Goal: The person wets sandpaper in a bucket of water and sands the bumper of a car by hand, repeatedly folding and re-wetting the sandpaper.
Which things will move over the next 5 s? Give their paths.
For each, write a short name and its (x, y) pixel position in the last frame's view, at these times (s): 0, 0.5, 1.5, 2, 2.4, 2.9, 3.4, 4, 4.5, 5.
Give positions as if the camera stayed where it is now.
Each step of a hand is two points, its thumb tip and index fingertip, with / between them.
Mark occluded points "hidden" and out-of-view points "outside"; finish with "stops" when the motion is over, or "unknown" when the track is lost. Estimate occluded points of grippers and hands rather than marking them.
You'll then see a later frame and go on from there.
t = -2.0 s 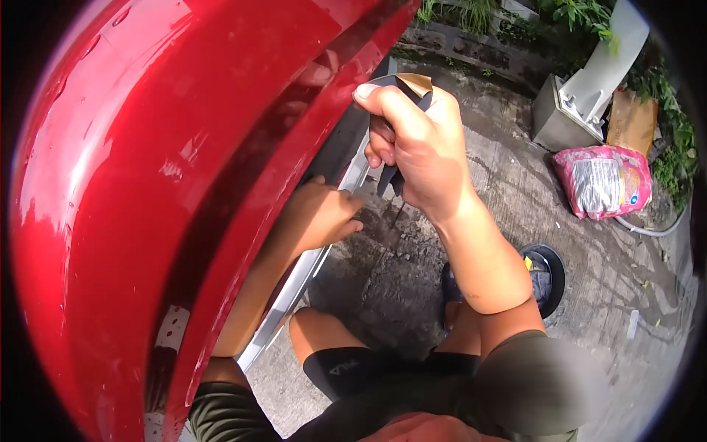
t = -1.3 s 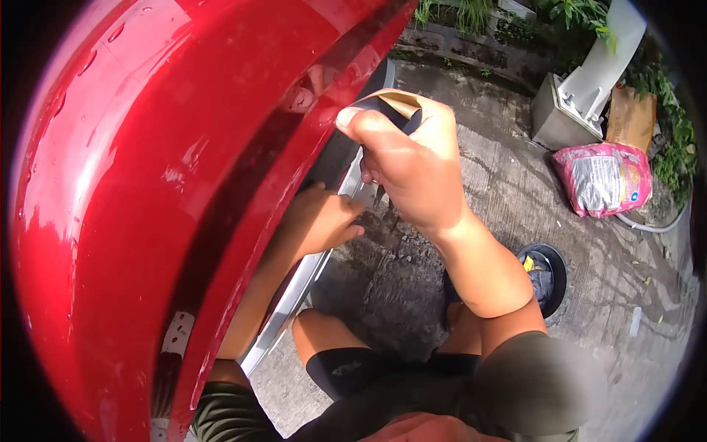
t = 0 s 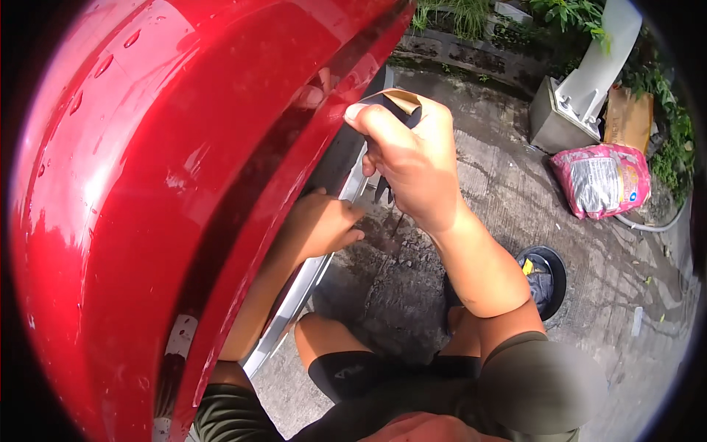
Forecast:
folded dark gray sandpaper: (394, 108) (375, 123) (336, 205) (337, 204) (353, 178) (358, 173) (404, 152) (375, 177) (354, 172) (336, 203)
left hand: (354, 236)/(350, 216) (354, 232)/(348, 215) (306, 185)/(294, 176) (309, 184)/(296, 176) (305, 186)/(292, 179) (307, 182)/(294, 176) (368, 225)/(355, 215) (356, 224)/(349, 213) (357, 220)/(350, 207) (333, 190)/(323, 181)
right hand: (348, 120)/(355, 141) (337, 128)/(349, 152) (301, 195)/(309, 206) (300, 199)/(313, 215) (308, 179)/(319, 193) (318, 176)/(321, 186) (368, 145)/(381, 101) (339, 173)/(350, 166) (309, 179)/(321, 185) (294, 206)/(307, 211)

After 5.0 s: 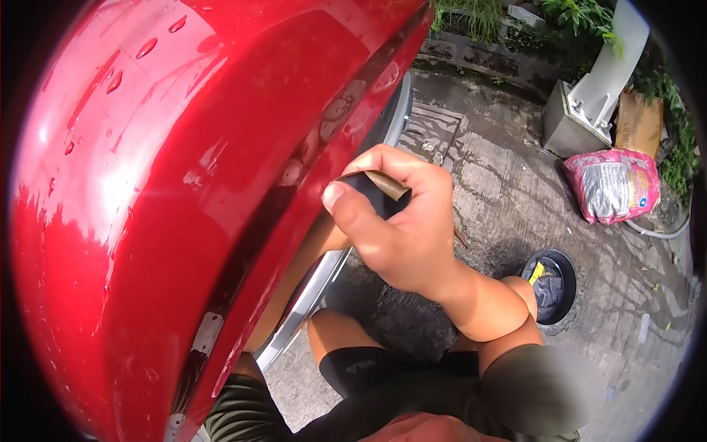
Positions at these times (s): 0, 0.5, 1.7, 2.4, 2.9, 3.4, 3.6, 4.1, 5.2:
folded dark gray sandpaper: (376, 191) (364, 226) (346, 276) (307, 338) (299, 344) (295, 339) (301, 335) (267, 370) (308, 311)
left hand: (361, 184)/(351, 174) (374, 198)/(364, 188) (385, 216)/(371, 204) (398, 214)/(382, 202) (403, 200)/(390, 188) (397, 211)/(389, 192) (402, 214)/(394, 194) (392, 209)/(381, 194) (398, 215)/(387, 200)
right hand: (334, 191)/(346, 198) (319, 228)/(333, 227) (294, 277)/(314, 277) (262, 339)/(274, 328) (258, 339)/(269, 328) (245, 334)/(261, 329) (258, 329)/(267, 327) (234, 373)/(242, 370) (261, 316)/(265, 318)

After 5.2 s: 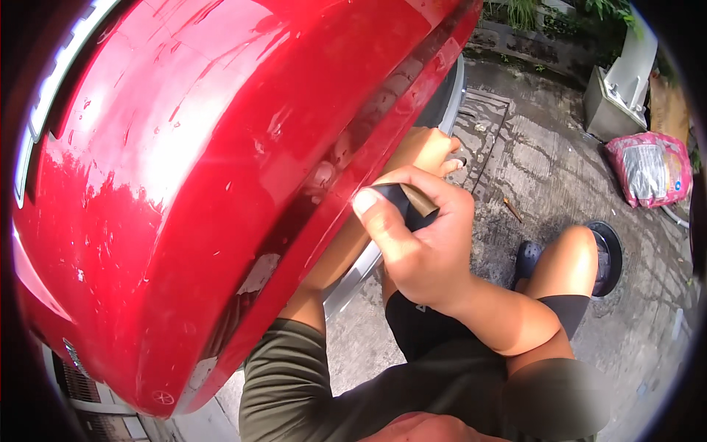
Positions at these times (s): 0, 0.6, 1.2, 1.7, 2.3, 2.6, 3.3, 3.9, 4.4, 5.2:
folded dark gray sandpaper: (407, 204) (380, 237) (405, 212) (466, 107) (478, 91) (480, 72) (578, 250) (578, 265) (589, 274) (577, 312)
left hand: (461, 170)/(449, 158) (451, 169)/(438, 158) (460, 169)/(448, 157) (416, 138)/(404, 131) (458, 169)/(447, 159) (454, 170)/(445, 159) (445, 172)/(437, 158) (434, 150)/(429, 135) (426, 102)/(421, 86) (411, 119)/(397, 100)
right hand: (359, 210)/(360, 216) (338, 236)/(344, 246) (363, 215)/(370, 223) (429, 104)/(431, 125) (447, 90)/(452, 99) (449, 70)/(450, 77) (582, 233)/(578, 235) (581, 259)/(577, 258) (585, 277)/(585, 281) (567, 307)/(568, 307)

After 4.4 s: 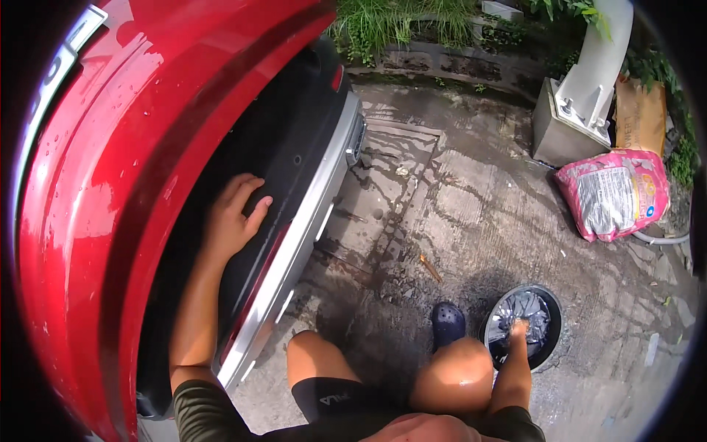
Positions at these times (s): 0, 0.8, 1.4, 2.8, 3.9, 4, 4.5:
folded dark gray sandpaper: (517, 315) (507, 352) (513, 306) (319, 133) (279, 178) (268, 183) (294, 224)
left hand: (267, 202)/(262, 184) (253, 224)/(240, 202) (250, 216)/(242, 198) (279, 205)/(267, 191) (282, 207)/(271, 191) (280, 208)/(270, 192) (280, 208)/(276, 206)
right hand: (512, 319)/(513, 322) (496, 349)/(498, 348) (503, 318)/(504, 318) (291, 118)/(296, 123) (254, 153)/(256, 157) (248, 166)/(251, 166) (290, 208)/(288, 202)

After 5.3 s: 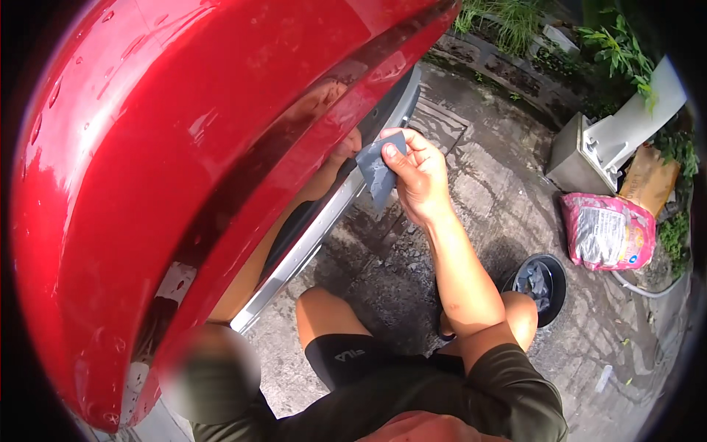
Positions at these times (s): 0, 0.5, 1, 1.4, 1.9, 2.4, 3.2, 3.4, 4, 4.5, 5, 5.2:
folded dark gray sandpaper: (380, 166) (387, 176) (412, 135) (411, 125) (398, 139) (403, 131) (407, 120) (396, 134) (395, 133) (402, 127) (391, 136) (427, 101)
left hand: (365, 151)/(351, 136) (370, 151)/(367, 141) (363, 142)/(361, 136) (372, 165)/(369, 148) (368, 162)/(366, 147) (360, 162)/(360, 147) (368, 157)/(362, 147) (369, 153)/(363, 152) (363, 157)/(367, 134) (367, 159)/(363, 148) (358, 166)/(349, 152) (378, 166)/(366, 146)
right hand: (384, 150)/(382, 133) (384, 155)/(382, 144) (393, 124)/(380, 127) (382, 107)/(374, 119) (366, 125)/(362, 146) (355, 129)/(356, 147) (372, 111)/(369, 127) (372, 114)/(364, 136) (367, 120)/(365, 138) (360, 128)/(361, 148) (354, 130)/(354, 147) (415, 75)/(405, 86)

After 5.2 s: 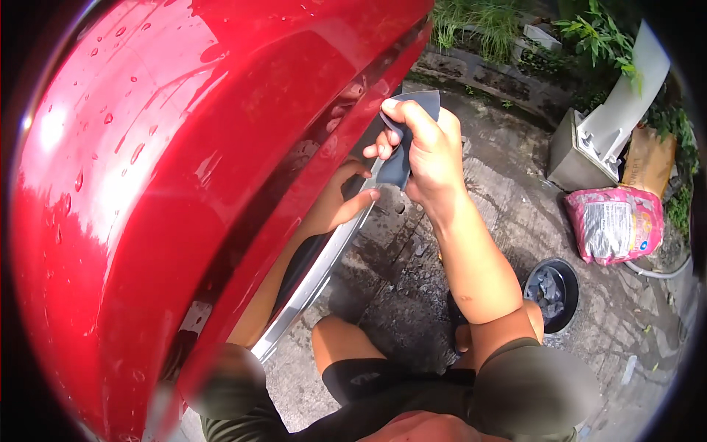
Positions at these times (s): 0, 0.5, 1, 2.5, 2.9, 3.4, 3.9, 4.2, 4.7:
folded dark gray sandpaper: (407, 130) (392, 145) (405, 124) (406, 121) (427, 101) (419, 108) (403, 128) (403, 129) (419, 106)
right hand: (392, 107)/(385, 120) (370, 130)/(367, 143) (395, 94)/(391, 107) (393, 96)/(392, 111) (407, 80)/(401, 93) (405, 82)/(400, 93) (393, 99)/(390, 113) (394, 99)/(392, 111) (413, 78)/(411, 91)

